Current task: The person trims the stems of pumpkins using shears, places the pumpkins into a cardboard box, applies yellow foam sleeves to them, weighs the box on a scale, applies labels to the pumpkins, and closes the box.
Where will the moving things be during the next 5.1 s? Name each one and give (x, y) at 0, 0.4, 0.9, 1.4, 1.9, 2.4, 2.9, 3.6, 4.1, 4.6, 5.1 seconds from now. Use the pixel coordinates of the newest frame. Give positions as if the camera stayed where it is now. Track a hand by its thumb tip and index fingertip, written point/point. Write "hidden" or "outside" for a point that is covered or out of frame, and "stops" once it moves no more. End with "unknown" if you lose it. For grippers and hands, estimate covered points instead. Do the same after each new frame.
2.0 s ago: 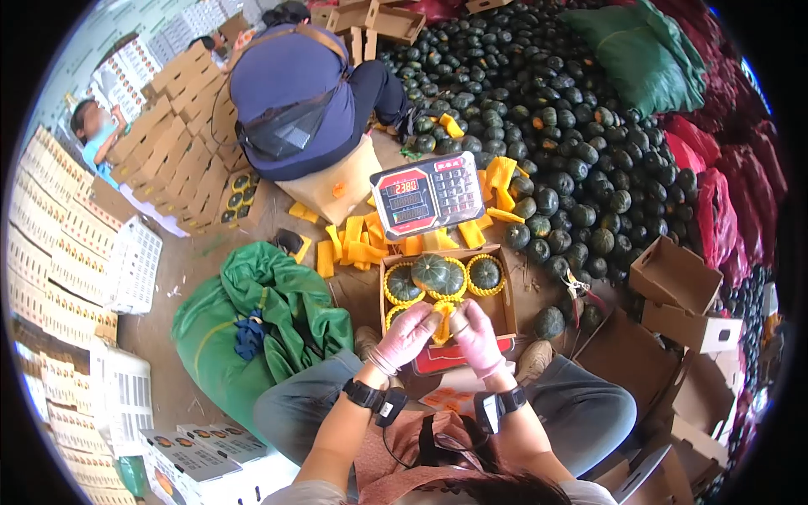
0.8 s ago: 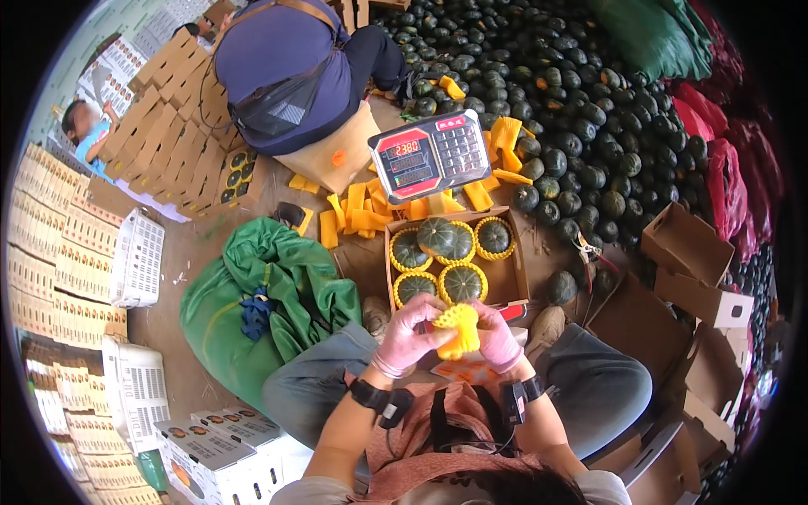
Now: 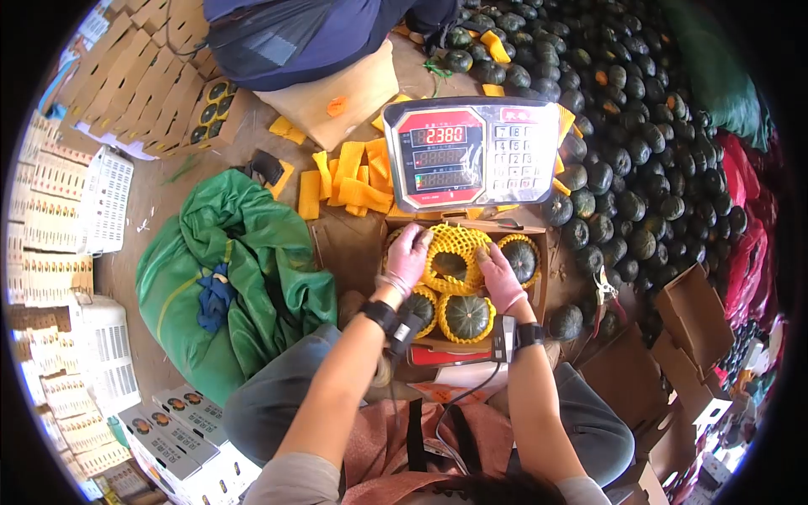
yellow foam net sleeve: (453, 252) (474, 248) (474, 252) (470, 255) (531, 307) (505, 320) (500, 307) (511, 301) stops
small dark green pumpkin: (451, 261) (475, 254) (479, 250) (474, 253) (529, 305) (513, 317) (507, 308) (512, 301) stops
left hand: (430, 231)/(425, 232) (456, 225)/(451, 222) (462, 232)/(461, 217) (464, 251)/(460, 219) (525, 342)/(523, 294) (493, 327)/(494, 275) (489, 326)/(494, 280) (495, 307)/(493, 297) (499, 324)/(499, 292) outside outside
right hand: (478, 248)/(473, 241) (501, 235)/(502, 230) (512, 253)/(512, 239) (505, 262)/(510, 244) (539, 307)/(555, 271) (513, 338)/(512, 294) (497, 318)/(508, 279) (685, 447)/(689, 432) (544, 390)/(542, 386) (621, 436)/(615, 432) (547, 447)/(574, 422)

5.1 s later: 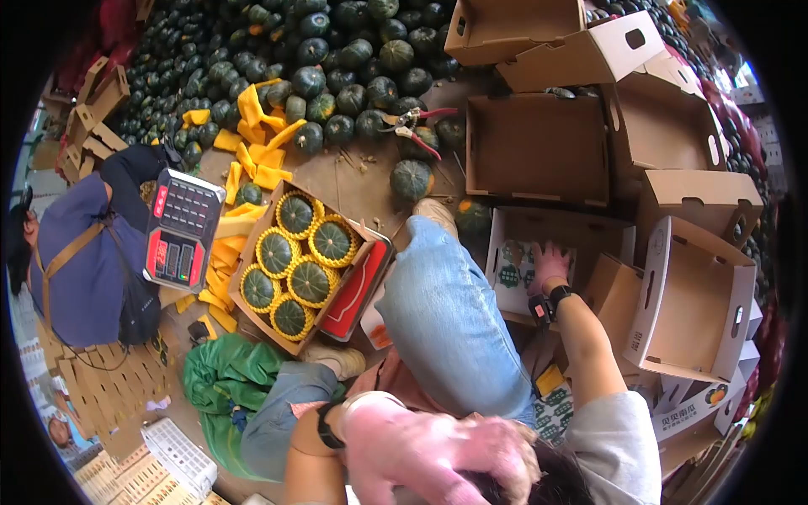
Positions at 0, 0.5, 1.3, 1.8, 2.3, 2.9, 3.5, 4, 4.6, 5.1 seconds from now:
white label backing sheet: (528, 275) (528, 275) (534, 297) (495, 257) (199, 375) (276, 397) (307, 373) (313, 387) (334, 375) (324, 376)
green scalloped sticker: hidden hidden hidden hidden (288, 328) (320, 370) (340, 342) (330, 345) (314, 288) (309, 294)
green scalloped sticker: hidden hidden hidden hidden (277, 308) (318, 368) (336, 347) (333, 350) (354, 344) (346, 344)
green scalloped sticker: hidden hidden hidden hidden (211, 382) (265, 419) (284, 387) (286, 388) (306, 375) (299, 378)
green scalloped sticker: hidden hidden hidden hidden (313, 440) (317, 415) (327, 369) (336, 386) (354, 376) (341, 377)
green scalloped sticker: hidden hidden hidden hidden (279, 432) (303, 427) (311, 380) (322, 400) (340, 387) (330, 387)
green scalloped sticker: hidden hidden hidden hidden (251, 431) (286, 437) (296, 394) (308, 413) (325, 397) (318, 398)
left hand: outside (258, 473)/(235, 400) (294, 476)/(294, 387) (317, 430)/(307, 371) (218, 403)/(175, 353) (275, 425)/(252, 400) (290, 381)/(283, 378) (287, 383)/(294, 378) (303, 373)/(306, 370) (296, 377)/(301, 375)
right hand: (535, 289)/(537, 239) (533, 276)/(531, 238) (518, 271)/(516, 246) (486, 201)/(488, 194) (304, 454)/(290, 396) (312, 401)/(273, 371) (320, 354)/(317, 346) (308, 349)/(293, 352) (295, 297)/(282, 274) (309, 315)/(297, 299)

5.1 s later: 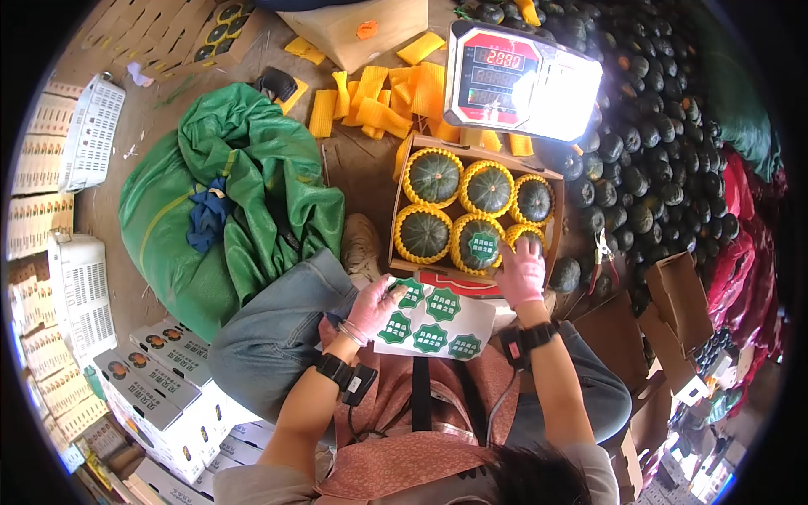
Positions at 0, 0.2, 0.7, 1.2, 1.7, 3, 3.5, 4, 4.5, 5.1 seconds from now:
white label backing sheet: (433, 322) (429, 321) (410, 330) (417, 328) (438, 332) (458, 306) (469, 317) (479, 355) (481, 302) (470, 291)
green scalloped sticker: (442, 304) (437, 303) (424, 240) stops
green scalloped sticker: (407, 294) (402, 295) (398, 301) (411, 298) (417, 303) (525, 250) stops
green scalloped sticker: (465, 347) (462, 345) (439, 354) (452, 355) (474, 355) (485, 310) (496, 322) (514, 316) (535, 201) (535, 196)
green scalloped sticker: (431, 338) (426, 337) (410, 344) (421, 344) (445, 347) (452, 317) (459, 327) (480, 314) (479, 287) (475, 284)
green scalloped sticker: (394, 328) (390, 329) (379, 333) (389, 331) (411, 337) (418, 325) (424, 336) (447, 316) (450, 271) (446, 269)
left hand: (402, 288)/(399, 288) (396, 287)/(398, 292) (391, 291)/(386, 289) (404, 291)/(400, 291) (413, 289)/(412, 280) (398, 267)/(416, 275) (407, 296)/(406, 277) (436, 293)/(440, 292) (452, 262)/(451, 263) (448, 262)/(446, 259)
right hand: (484, 268)/(491, 246) (441, 300)/(442, 283) (422, 235)/(431, 228) (411, 226)/(419, 202) (439, 300)/(437, 293) (535, 337)/(549, 277) (511, 347)/(520, 320) (541, 324)/(544, 312) (548, 195)/(564, 183) (537, 190)/(552, 168)

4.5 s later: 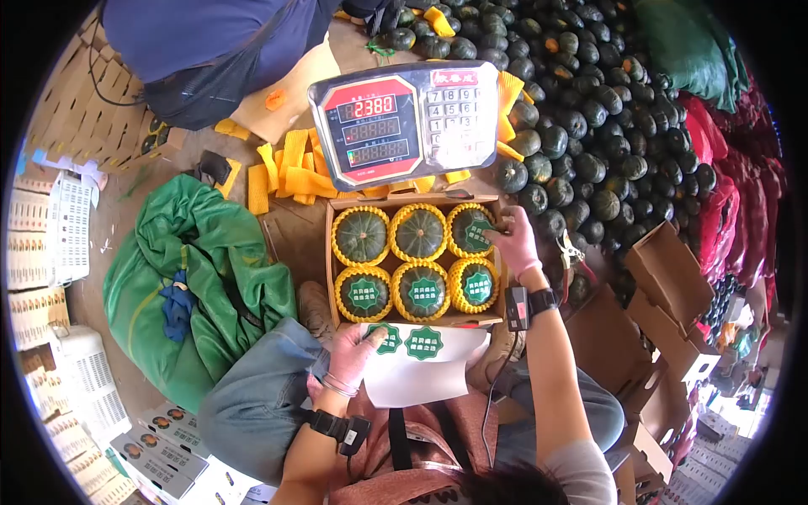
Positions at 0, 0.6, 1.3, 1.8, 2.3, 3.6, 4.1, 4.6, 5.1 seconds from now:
white label backing sheet: (422, 362) (412, 356) (401, 360) (403, 361) (379, 366) (389, 392) hidden hidden hidden
green scalloped sticker: (423, 343) (418, 342) (417, 342) (417, 234) (411, 241) stops
green scalloped sticker: (384, 338) (387, 341) (373, 338) (387, 345) (383, 340) (389, 240) (368, 222) stops
left hand: (383, 330)/(385, 329) (379, 330)/(380, 326) (354, 325)/(359, 325) (370, 341)/(374, 333) (361, 346)/(363, 337) (356, 391)/(357, 383) (148, 387)/(138, 374) (119, 325)/(97, 304) (425, 331)/(348, 241)
right hand: (484, 229)/(500, 209) (464, 231)/(479, 201) (426, 332)/(426, 330) (412, 223)/(421, 192) (359, 338)/(359, 324) (365, 285)/(347, 261) (668, 400)/(675, 393) (618, 462)/(632, 457) (631, 491)/(638, 493)

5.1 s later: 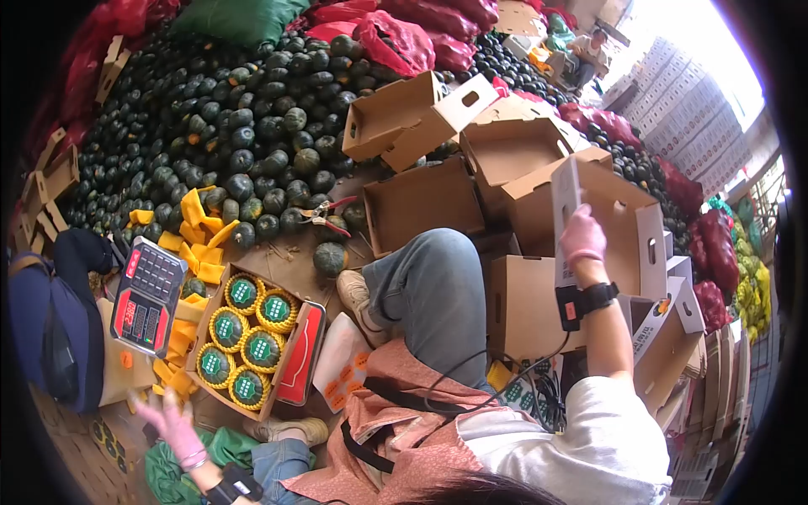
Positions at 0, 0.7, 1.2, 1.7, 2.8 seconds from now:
white box lid with pumpkin print: (609, 234) (165, 417) (227, 381) (227, 337) (226, 344)
brown cardboard tray box: (245, 341) (245, 341) (245, 341) hidden (265, 350)
left hand: (159, 388)/(134, 388) (186, 459)/(143, 425) (191, 410)/(183, 394) (160, 367)/(177, 364) (183, 385)/(190, 381)
right hand: (572, 223)/(581, 213) (308, 277)/(297, 255) (303, 322)/(297, 305) (269, 269)/(272, 279) (297, 282)/(300, 286)

